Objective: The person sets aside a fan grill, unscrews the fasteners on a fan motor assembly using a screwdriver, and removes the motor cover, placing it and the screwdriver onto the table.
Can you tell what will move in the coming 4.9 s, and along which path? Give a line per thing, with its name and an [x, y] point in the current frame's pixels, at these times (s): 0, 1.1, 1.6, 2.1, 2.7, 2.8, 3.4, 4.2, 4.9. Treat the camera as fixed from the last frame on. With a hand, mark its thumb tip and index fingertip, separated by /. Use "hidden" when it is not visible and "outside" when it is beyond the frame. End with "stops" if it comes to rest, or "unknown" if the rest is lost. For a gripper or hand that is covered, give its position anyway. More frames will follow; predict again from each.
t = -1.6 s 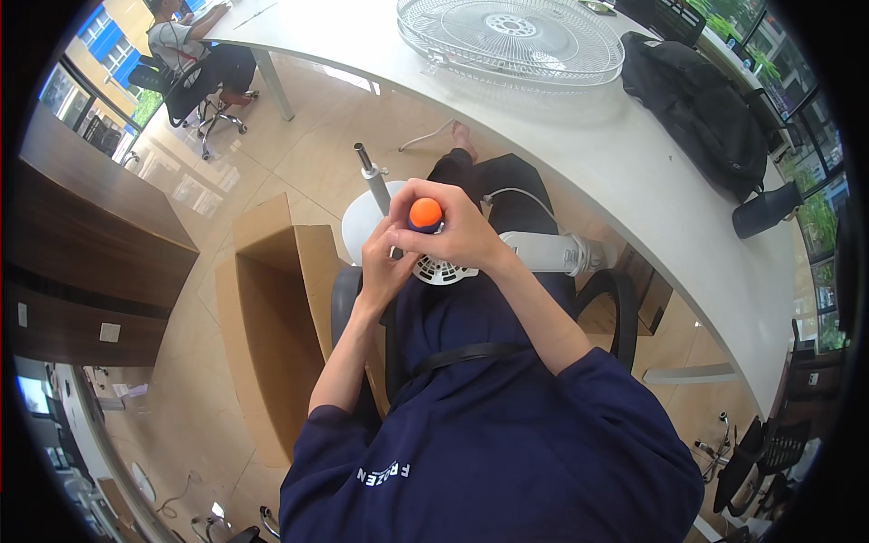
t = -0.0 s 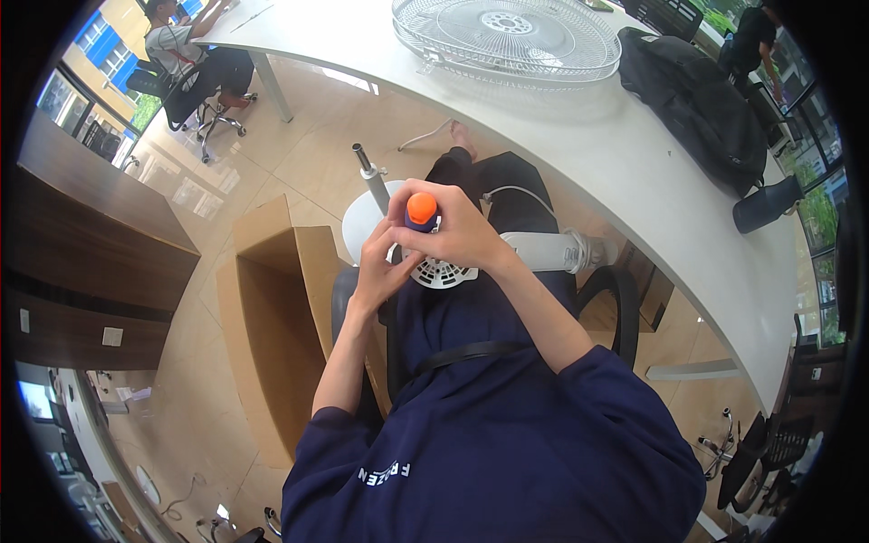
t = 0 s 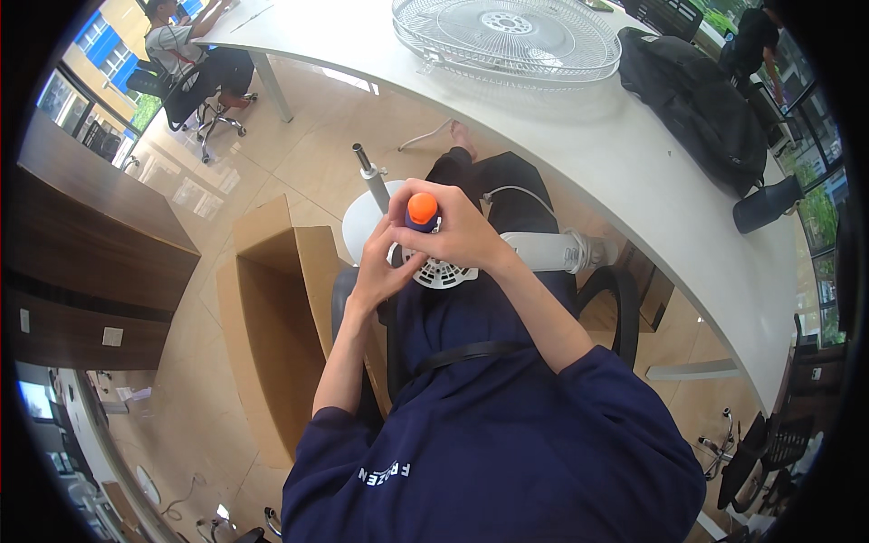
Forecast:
orange and blue screwdriver: [422, 217] [544, 166] [702, 137] [708, 147] [714, 153] [718, 152] [703, 210] [700, 174] [524, 222]
round white vented motor cover: [437, 262] [446, 243] [440, 243] [438, 243] [435, 243] [437, 243] [439, 244] [435, 244] [449, 247]
left hand: [424, 253]/[415, 223] [447, 286]/[427, 204] [442, 285]/[427, 207] unknown
right hand: [395, 235]/[398, 219] [516, 166]/[524, 152] [685, 115]/[691, 115] [697, 125]/[704, 138] [711, 131]/[715, 142] [715, 129]/[718, 141] [718, 177]/[714, 190] [728, 151]/[717, 159] [521, 208]/[525, 204]

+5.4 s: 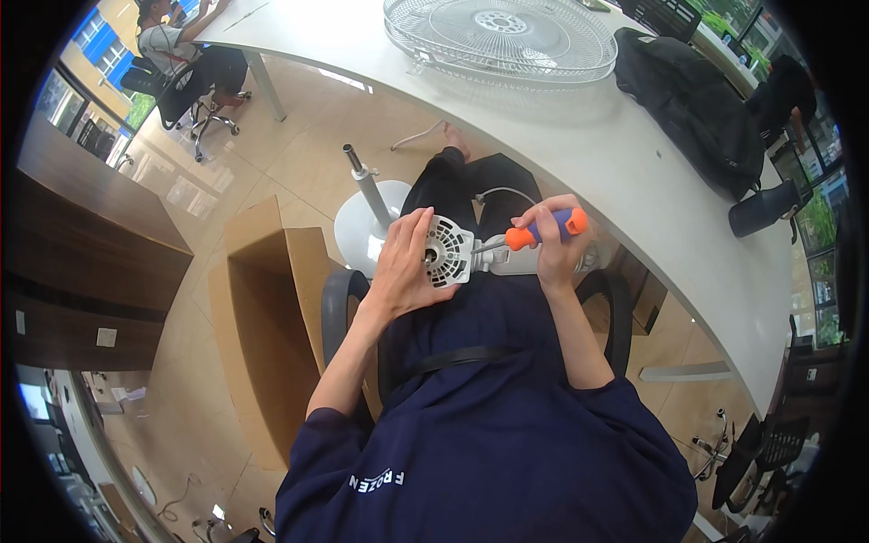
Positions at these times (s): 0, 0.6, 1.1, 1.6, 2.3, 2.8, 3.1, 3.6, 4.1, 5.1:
orange and blue screwdriver: [532, 233] [501, 260] [499, 257] [497, 257] [497, 256] [483, 259] stops
left hand: [450, 280]/[432, 207] [447, 284]/[431, 208] [435, 286]/[425, 209] [434, 290]/[421, 207] [435, 281]/[414, 204] [431, 282]/[408, 202] [431, 285]/[405, 207] [429, 285]/[407, 207] [431, 287]/[393, 202] [434, 288]/[418, 217]
right hand: [539, 208]/[540, 211] [495, 273]/[484, 237] [493, 270]/[484, 241] [492, 268]/[483, 241] [489, 270]/[481, 232] [463, 276]/[468, 220] stops

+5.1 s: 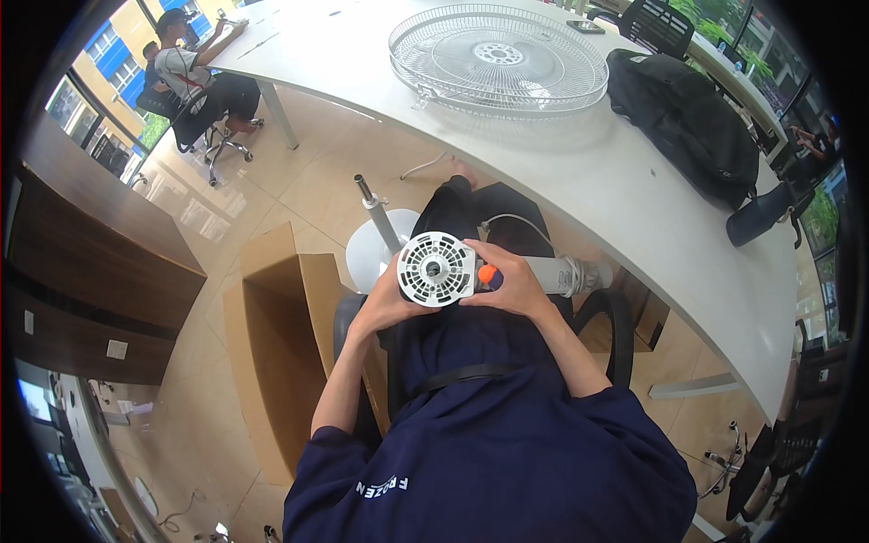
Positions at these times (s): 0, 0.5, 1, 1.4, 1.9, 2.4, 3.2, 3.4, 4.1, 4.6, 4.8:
orange and blue screwdriver: [489, 276] [491, 276] [494, 276] [540, 256] [651, 240] [698, 241] [701, 246] [701, 238] [699, 229] [694, 221] [694, 222]
round white vented motor cover: [436, 269] [437, 273] [432, 269] [471, 238] [602, 191] [660, 190] [664, 185] [662, 171] [665, 161] stops
white fan motor assembly with neck: [489, 276] [489, 276] [488, 275] [471, 285] [485, 295] [493, 296] [558, 276] stops
left hand: [440, 309]/[425, 243] [444, 308]/[423, 244] [435, 307]/[424, 253] [447, 313]/[420, 247] [429, 322]/[440, 267] [458, 268]/[462, 255] [646, 182]/[657, 164] [645, 167]/[646, 158] [648, 152]/[643, 145] [655, 171]/[646, 138] [653, 170]/[645, 144]
right hand: [465, 301]/[468, 243] [468, 306]/[468, 245] [464, 305]/[466, 238] [499, 286]/[514, 212] [614, 244]/[635, 190] [670, 230]/[687, 202] [685, 204]/[681, 198] [689, 185]/[677, 199] [682, 178]/[679, 197] [675, 182]/[677, 201] [674, 184]/[676, 203]

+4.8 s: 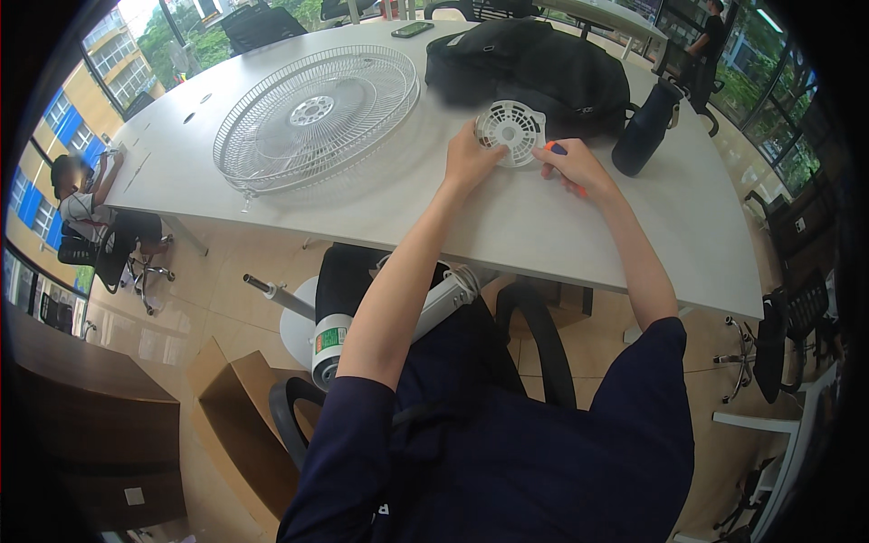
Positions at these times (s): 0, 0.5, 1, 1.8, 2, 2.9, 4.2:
orange and blue screwdriver: [572, 178] [574, 178] [561, 160] [572, 172] stops
round white vented motor cover: [511, 133] [493, 123] [464, 133] [399, 175] [399, 174] [400, 179] [400, 205]
left hand: [506, 147]/[489, 124] [474, 129]/[473, 128] [440, 140]/[445, 142] [379, 190]/[375, 185] [380, 189]/[376, 184] [381, 190]/[378, 187] [378, 215]/[375, 207]
right hand: [533, 151]/[545, 168] [538, 148]/[546, 160] [540, 153]/[547, 143] [484, 131]/[481, 126] [485, 135]/[484, 133] [514, 131]/[510, 131] [441, 186]/[433, 169]

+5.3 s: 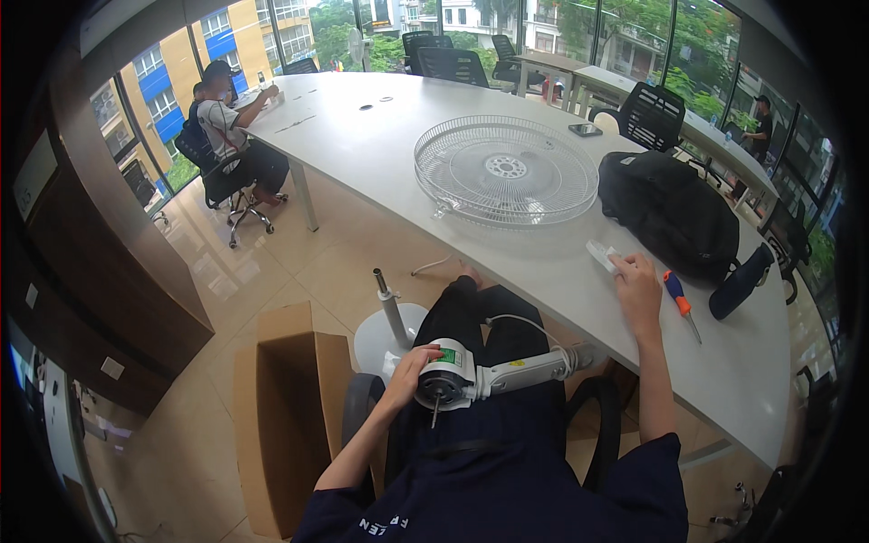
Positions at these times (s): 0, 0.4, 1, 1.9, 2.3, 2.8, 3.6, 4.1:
white fan motor assembly with neck: [489, 379] [489, 379] [489, 381] [485, 374] [479, 380] [474, 373] [465, 383] [422, 380]
left hand: [425, 353]/[441, 353] [440, 377]/[448, 359] [444, 376]/[447, 358] [447, 406]/[459, 392] [419, 371]/[435, 361] [411, 357]/[421, 350] [386, 354]/[402, 352] [301, 386]/[339, 355]
right hand: [620, 276]/[614, 257] [610, 278]/[605, 257] [574, 299]/[575, 279] [475, 405]/[471, 350] [473, 398]/[464, 363] [464, 391]/[462, 365] [464, 392]/[459, 372] [440, 398]/[422, 377]

